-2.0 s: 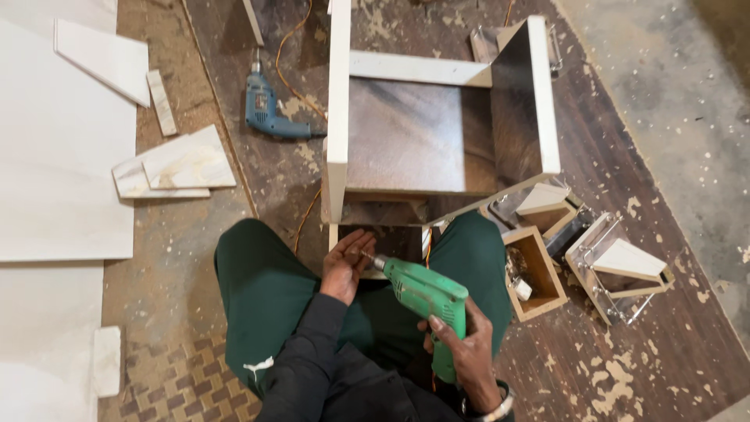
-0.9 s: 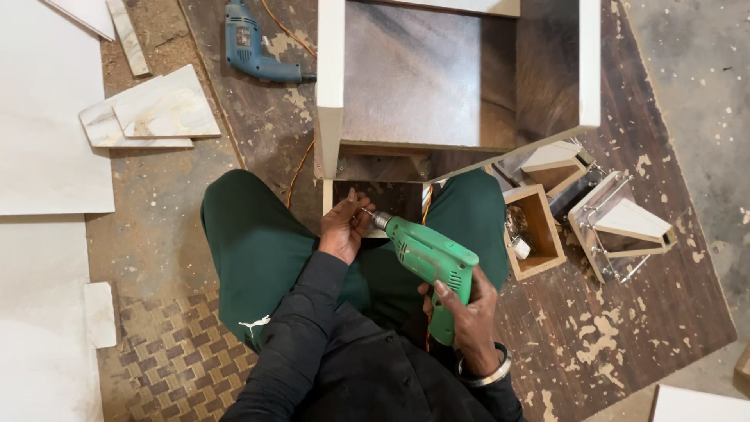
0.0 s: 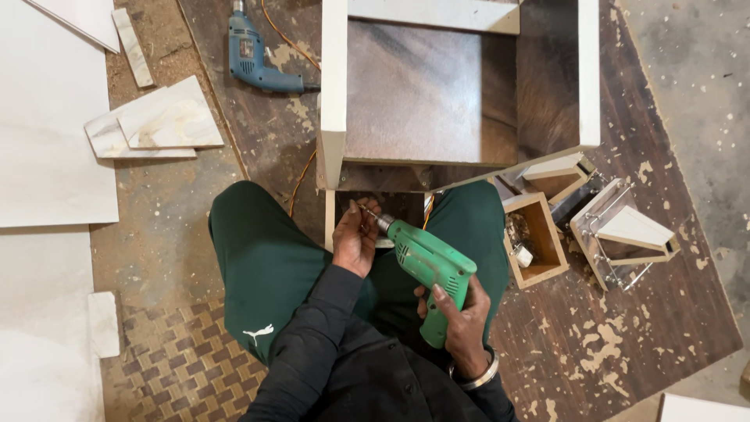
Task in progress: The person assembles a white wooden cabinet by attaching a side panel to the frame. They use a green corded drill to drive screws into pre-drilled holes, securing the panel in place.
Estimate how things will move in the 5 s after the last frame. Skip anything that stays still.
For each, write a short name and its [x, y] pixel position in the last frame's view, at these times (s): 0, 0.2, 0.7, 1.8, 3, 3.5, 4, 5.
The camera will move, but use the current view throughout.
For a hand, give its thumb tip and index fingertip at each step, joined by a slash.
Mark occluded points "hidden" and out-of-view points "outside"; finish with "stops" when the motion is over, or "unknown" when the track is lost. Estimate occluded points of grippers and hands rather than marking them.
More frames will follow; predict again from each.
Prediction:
green corded drill: [436, 263] [438, 264] [452, 266] [444, 271] [442, 266] [458, 261] [459, 246] [449, 176]
left hand: [351, 205]/[364, 202] [357, 203]/[368, 200] [338, 202]/[345, 208] [356, 204]/[367, 200] [367, 192]/[376, 202] [381, 182]/[385, 186] [388, 171]/[391, 168] [421, 142]/[417, 120]
right hand: [436, 285]/[436, 264] [439, 285]/[437, 266] [454, 287]/[453, 270] [447, 293]/[450, 265] [445, 290]/[459, 251] [459, 285]/[464, 255] [457, 266]/[466, 240] [421, 170]/[434, 156]

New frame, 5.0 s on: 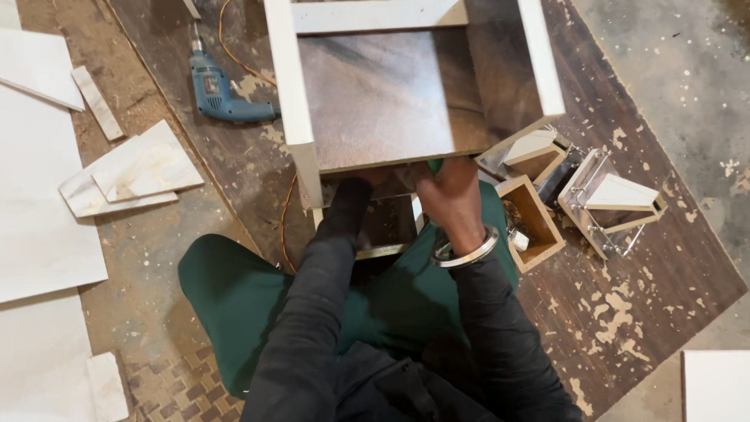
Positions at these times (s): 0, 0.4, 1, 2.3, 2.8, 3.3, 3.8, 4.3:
green corded drill: [435, 168] hidden hidden hidden hidden hidden hidden [400, 181]
left hand: [401, 143]/[393, 123] [389, 129]/[377, 110] [385, 128]/[373, 109] [390, 142]/[379, 122] [392, 155]/[382, 135] [396, 155]/[386, 134] [400, 165]/[390, 143] [385, 155]/[376, 134]
right hand: [407, 167]/[417, 151] [416, 140]/[415, 127] [409, 135]/[415, 115] [394, 129]/[406, 94] [393, 147]/[402, 108] [388, 151]/[398, 108] [383, 163]/[399, 117] [390, 171]/[393, 152]

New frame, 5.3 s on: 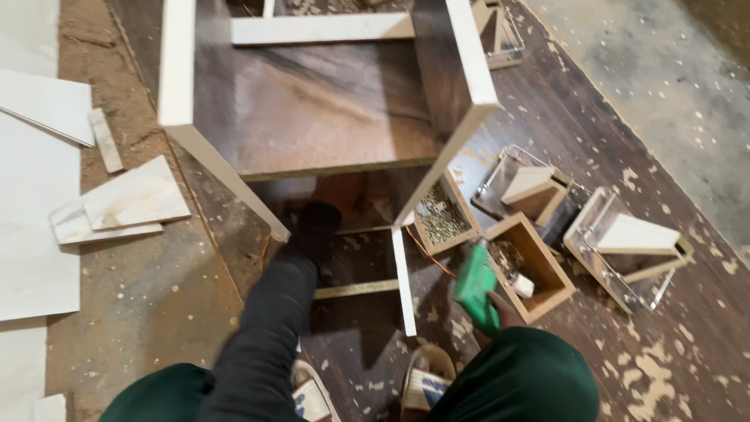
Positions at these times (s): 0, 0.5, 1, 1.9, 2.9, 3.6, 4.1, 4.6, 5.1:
green corded drill: [476, 285] [451, 293] stops
white-edged cabinet with peaked top: [330, 111] [330, 111] [320, 124] outside outside outside outside outside hidden
brown wooden block: [357, 191] [390, 226] [227, 256] hidden hidden hidden hidden hidden [134, 314]
small white-edged H-shaped frame: [352, 285] [352, 285] [352, 285] [352, 285] [352, 285] [352, 285] [352, 285] [343, 269] [363, 274]
orange power cord: [431, 258] [431, 258] [431, 258] [431, 258] [431, 258] [550, 289] [480, 205] stops
left hand: [361, 205]/[358, 189] [378, 264]/[378, 216] [290, 278]/[255, 218] [725, 208]/outside outside [590, 296]/[596, 297] [415, 222]/[427, 205] [319, 178]/[316, 158] [283, 78]/[251, 44]
right hand: [475, 324]/[487, 289] [473, 248]/[481, 202] [394, 198]/[391, 188] [626, 296]/[625, 290] outside/[693, 418] [663, 410]/[666, 393] outside [675, 306]/[629, 282] [394, 211]/[411, 194]

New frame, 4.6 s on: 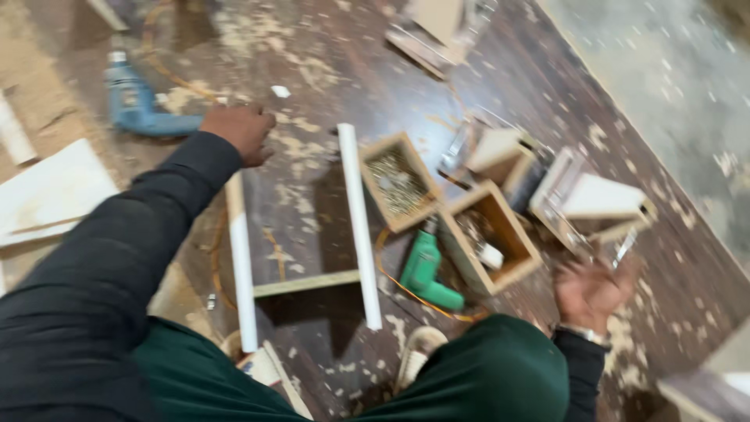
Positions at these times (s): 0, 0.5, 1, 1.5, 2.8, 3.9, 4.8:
marbled top panel with peak and metal rails: [439, 29] [439, 29] [439, 29] [443, 14] [308, 125] [311, 167] [287, 163]
small white-edged H-shaped frame: [302, 252] [329, 254] [301, 241] [301, 227] [287, 245] stops
left hand: [267, 154]/[262, 131] [215, 38]/outside [267, 132]/[242, 93] [261, 156]/[253, 143] [300, 137]/[268, 109] [270, 174]/[232, 160] [292, 166]/[259, 131]
right hand: [636, 266]/[594, 243] [357, 184]/[374, 164] [351, 193]/[368, 175] [401, 83]/[418, 54] [296, 91]/[282, 87] [342, 119]/[369, 100] outside

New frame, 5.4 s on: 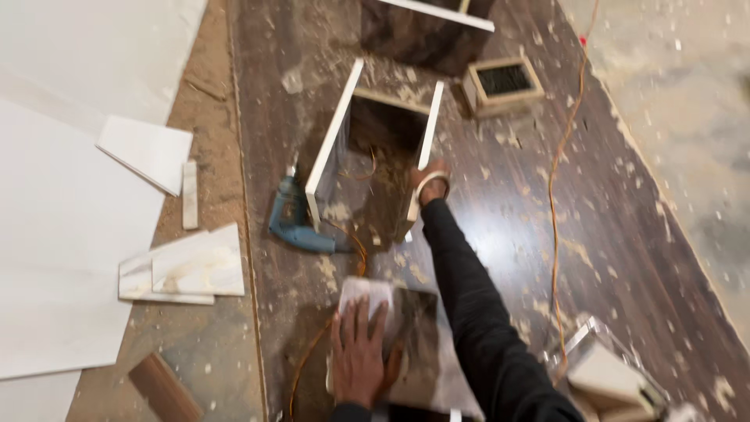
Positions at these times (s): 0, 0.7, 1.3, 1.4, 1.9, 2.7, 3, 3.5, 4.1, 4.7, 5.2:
white-edged dark cabinet frame: [375, 150] [658, 274] [480, 318] [477, 320] [493, 342] [510, 339] [468, 341] [462, 356] [456, 342] [457, 325] [484, 336]
marbled top panel with peak and metal rails: [398, 346] [408, 371] [408, 371] [408, 371] [408, 371] [408, 371] [408, 371] [408, 371] [408, 371] [408, 371] [403, 381]
brown wooden block: [164, 389] [164, 389] [164, 389] [164, 389] [158, 392] [128, 408] outside outside [419, 357] [400, 371] hidden
left hand: [396, 340]/[381, 299] [337, 325]/[341, 293] [340, 312]/[353, 295] [345, 315]/[356, 297] [176, 365]/[136, 377] outside outside outside/[367, 421] [391, 364]/[391, 352] [406, 388]/[399, 362] [341, 384]/[342, 342]
right hand: [415, 166]/[427, 169] [592, 291]/[593, 315] [487, 383]/[503, 395] [479, 391]/[495, 400] [492, 418]/[510, 402] [478, 412]/[491, 404] outside/[499, 400] [473, 418]/[495, 389] [468, 406]/[481, 394] [453, 393]/[467, 392] [456, 392]/[468, 384]

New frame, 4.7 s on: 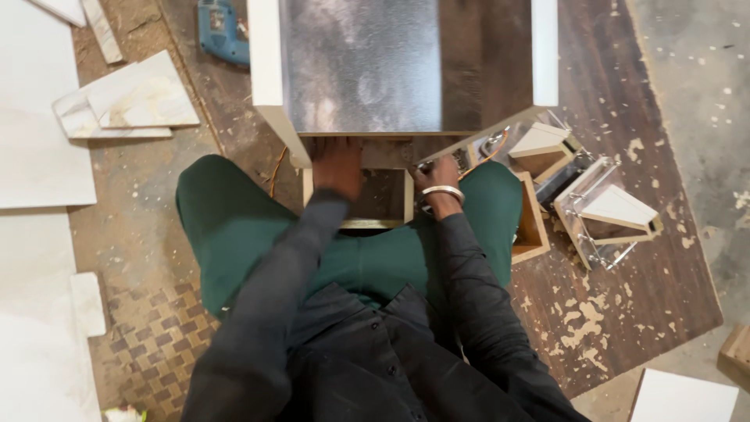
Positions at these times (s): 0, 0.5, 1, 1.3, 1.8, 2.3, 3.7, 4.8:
green corded drill: hidden hidden hidden hidden [448, 229] [448, 229] [443, 237] [432, 258]
white-edged dark cabinet frame: [396, 68] [420, 71] [410, 91] [385, 90] [370, 94] [338, 97] stops
marbled top panel with peak and metal rails: [377, 152] [363, 156] [361, 163] [364, 164] [355, 162] [359, 152] stops
left hand: [365, 158]/[356, 138] [310, 170]/[303, 133] [308, 174]/[301, 162] [309, 174]/[295, 160] [303, 176]/[287, 164] [441, 204]/[442, 202] [442, 175]/[452, 178] [347, 171]/[358, 172]
right hand: [408, 166]/[420, 164] [412, 168]/[422, 161] [409, 169]/[425, 158] [413, 176]/[428, 168] [467, 188]/[476, 179] [427, 181]/[423, 164] [434, 265]/[470, 231] [445, 305]/[423, 259]

